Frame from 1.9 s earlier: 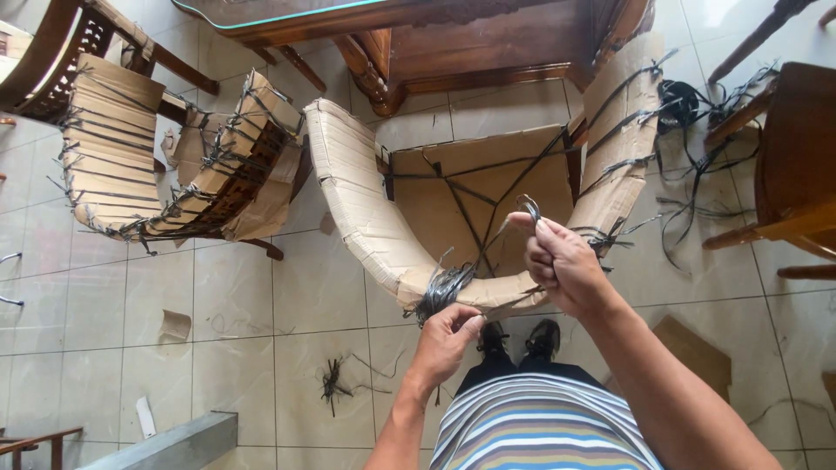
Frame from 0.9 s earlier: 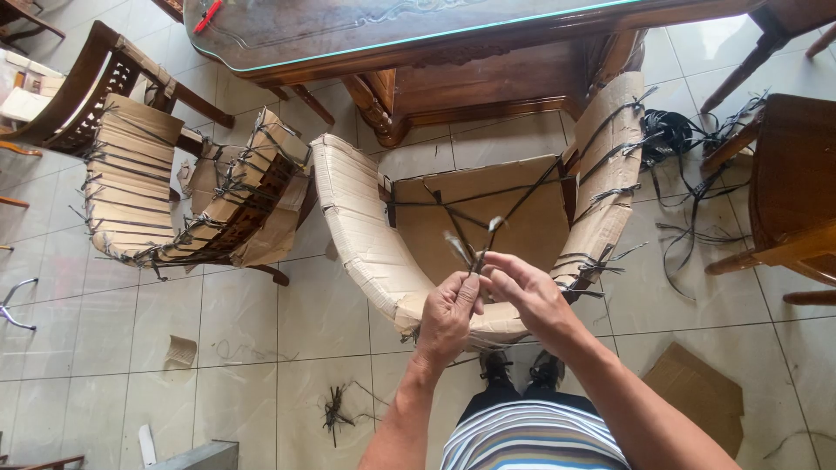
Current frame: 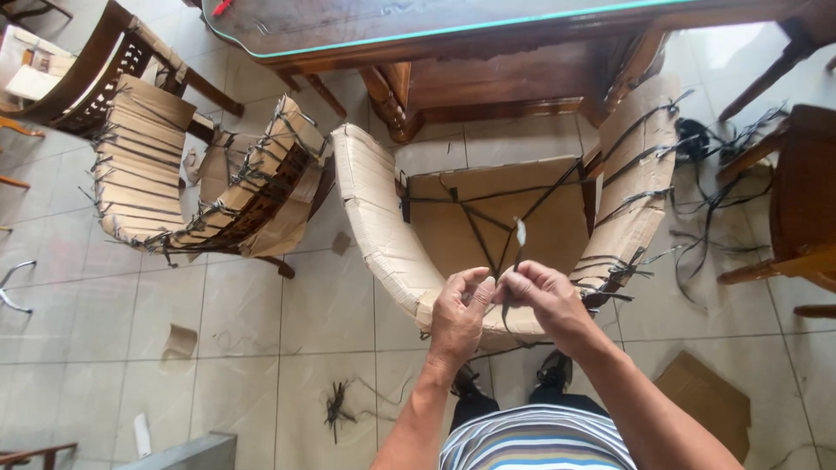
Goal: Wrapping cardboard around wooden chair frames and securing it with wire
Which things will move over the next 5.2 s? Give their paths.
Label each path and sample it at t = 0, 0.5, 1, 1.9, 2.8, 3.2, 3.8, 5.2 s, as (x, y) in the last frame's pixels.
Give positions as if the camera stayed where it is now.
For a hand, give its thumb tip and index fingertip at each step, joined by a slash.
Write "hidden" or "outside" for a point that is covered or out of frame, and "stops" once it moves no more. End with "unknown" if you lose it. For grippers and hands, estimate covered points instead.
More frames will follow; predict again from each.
black plastic twine strand: (507, 298) (478, 295) (486, 305) (363, 304) (267, 278) (363, 230) (423, 249) (430, 211)
left hand: (495, 286)/(487, 273) (410, 269)/(440, 278) (355, 305)/(387, 302) (147, 345)/(176, 336) (264, 272)/(278, 289) (274, 261)/(285, 274) (290, 268)/(300, 273) (423, 229)/(424, 213)
right hand: (506, 275)/(502, 284) (526, 312)/(522, 318) (588, 297)/(584, 298) (581, 235)/(580, 228) (343, 208)/(318, 213) (446, 166)/(448, 164) (428, 197)/(434, 201) (432, 226)/(440, 233)

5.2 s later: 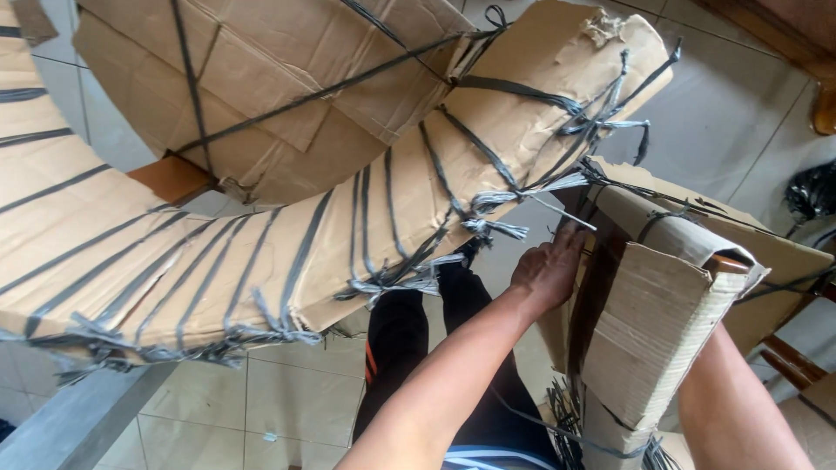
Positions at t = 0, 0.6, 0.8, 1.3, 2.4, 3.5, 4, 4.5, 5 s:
black plastic twine strand: (588, 242) (555, 248) (563, 278) (690, 413) (695, 427) (728, 464) (682, 430) (680, 435) (669, 409)
left hand: (562, 271)/(573, 238) (530, 252)/(533, 272) (524, 284)/(521, 309) outside (738, 434)/(733, 410) (729, 467)/(690, 454) (680, 423)/(639, 442) (689, 416)/(651, 422) (665, 370)/(641, 397)
right hand: (589, 286)/(591, 294) (622, 280)/(618, 292) (669, 310)/(655, 322) (702, 414)/(678, 400) (695, 424)/(674, 430) outside (714, 469)/(695, 425) (708, 442)/(693, 451) (721, 428)/(685, 428)

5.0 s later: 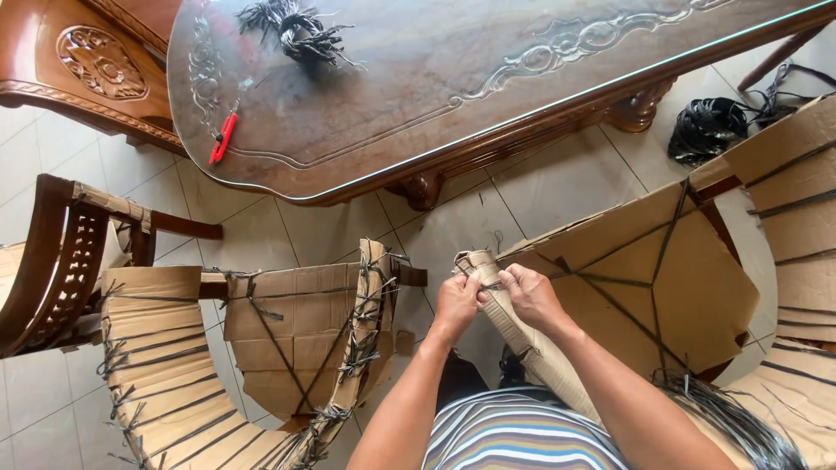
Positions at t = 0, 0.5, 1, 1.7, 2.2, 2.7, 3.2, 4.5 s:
black plastic twine strand: (489, 286) (478, 286) (472, 293) (483, 297) (481, 295) (477, 298) (475, 295) (485, 286)
left hand: (476, 273)/(482, 291) (473, 272)/(478, 289) (463, 284)/(475, 294) (485, 304)/(477, 297) (478, 301)/(473, 308) (449, 302)/(448, 318) (431, 302)/(438, 312) (469, 279)/(476, 288)
right hand: (501, 275)/(501, 288) (482, 285)/(480, 266) (480, 297)/(477, 299) (484, 295)/(486, 306) (484, 296)/(485, 304) (496, 281)/(497, 297) (501, 284)/(503, 298) (501, 284)/(501, 289)

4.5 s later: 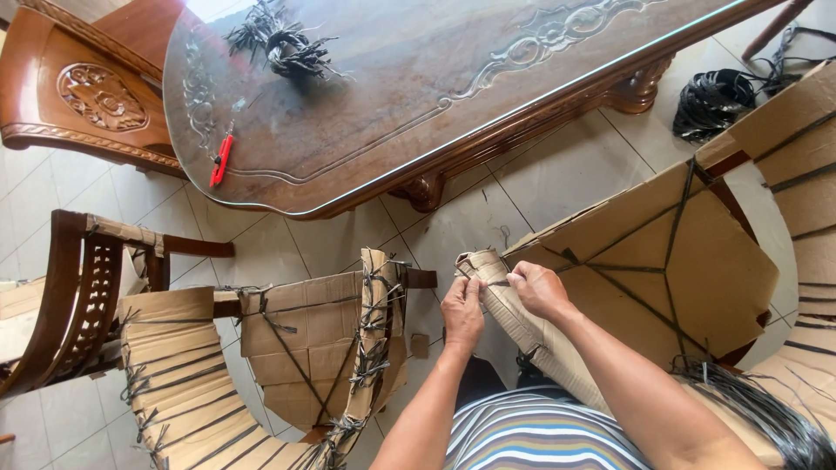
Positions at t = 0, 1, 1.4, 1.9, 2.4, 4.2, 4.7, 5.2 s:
right hand: (510, 280)/(511, 286) (506, 275)/(509, 275) (496, 285)/(495, 287) (508, 290)/(509, 301) (490, 279)/(477, 274) (556, 332)/(554, 322) (569, 330)/(568, 318) (565, 335)/(562, 319)

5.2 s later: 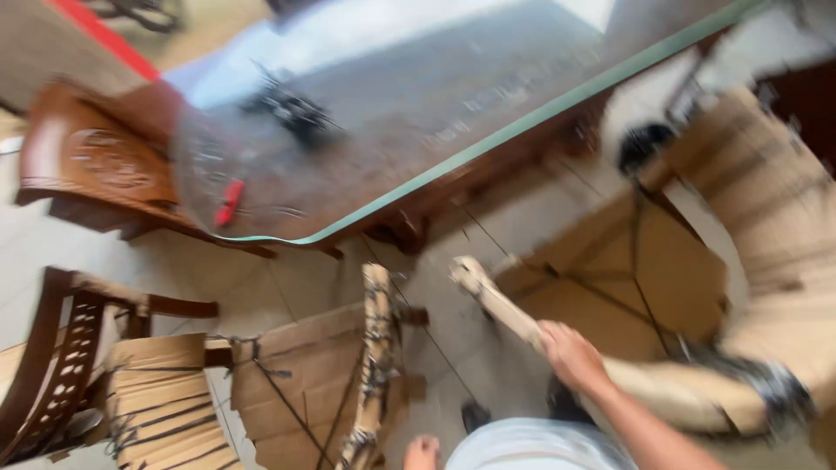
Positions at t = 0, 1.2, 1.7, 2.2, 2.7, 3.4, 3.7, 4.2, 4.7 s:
black plastic twine strand: hidden (688, 346) (600, 292) (576, 337) (549, 334) (495, 364) (488, 365) (521, 315) (516, 297)
left hand: (435, 442)/(437, 443) (517, 382)/(510, 374) (643, 382)/(637, 348) (535, 366)/(538, 381) (408, 351)/(411, 366) (470, 391)/(466, 391) (477, 367)/(477, 383) (455, 373)/(466, 381) (431, 388)/(440, 386)
right hand: (543, 338)/(539, 327) (721, 357)/(715, 368) (613, 291)/(605, 298) (647, 265)/(637, 268) (731, 294)/(721, 288) (583, 327)/(608, 289) (500, 374)/(492, 374) (561, 288)/(560, 294) (521, 285)/(524, 288)

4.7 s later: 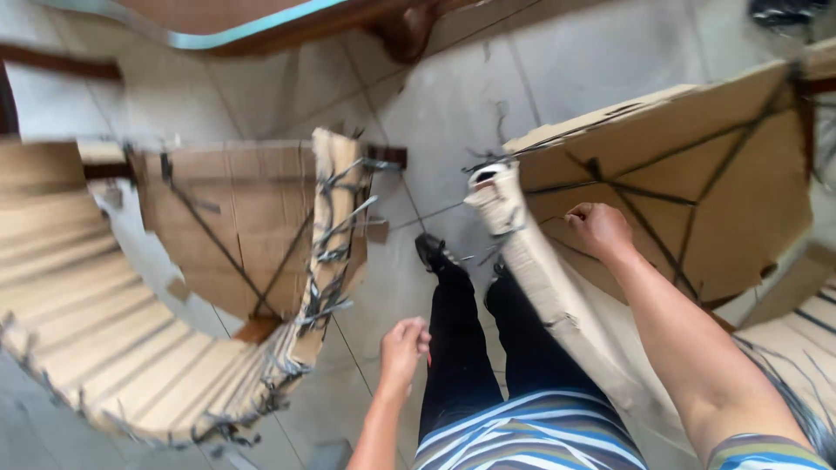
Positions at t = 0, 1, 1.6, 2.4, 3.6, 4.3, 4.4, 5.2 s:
black plastic twine strand: (555, 232) (506, 245) (565, 332) (566, 283) (561, 300) (566, 310) (568, 306) (575, 322)
left hand: (417, 328)/(428, 326) (485, 254)/(494, 262) (517, 348)/(511, 361) (589, 302)/(578, 309) (554, 314)/(561, 307) (556, 297)/(548, 293) (562, 303)/(564, 299) (569, 321)/(573, 319)
right hand: (570, 221)/(570, 222) (552, 220)/(546, 210) (609, 285)/(603, 300) (556, 290)/(552, 286) (576, 274)/(570, 281) (581, 306)/(578, 313) (575, 309)/(572, 310) (589, 334)/(580, 332)

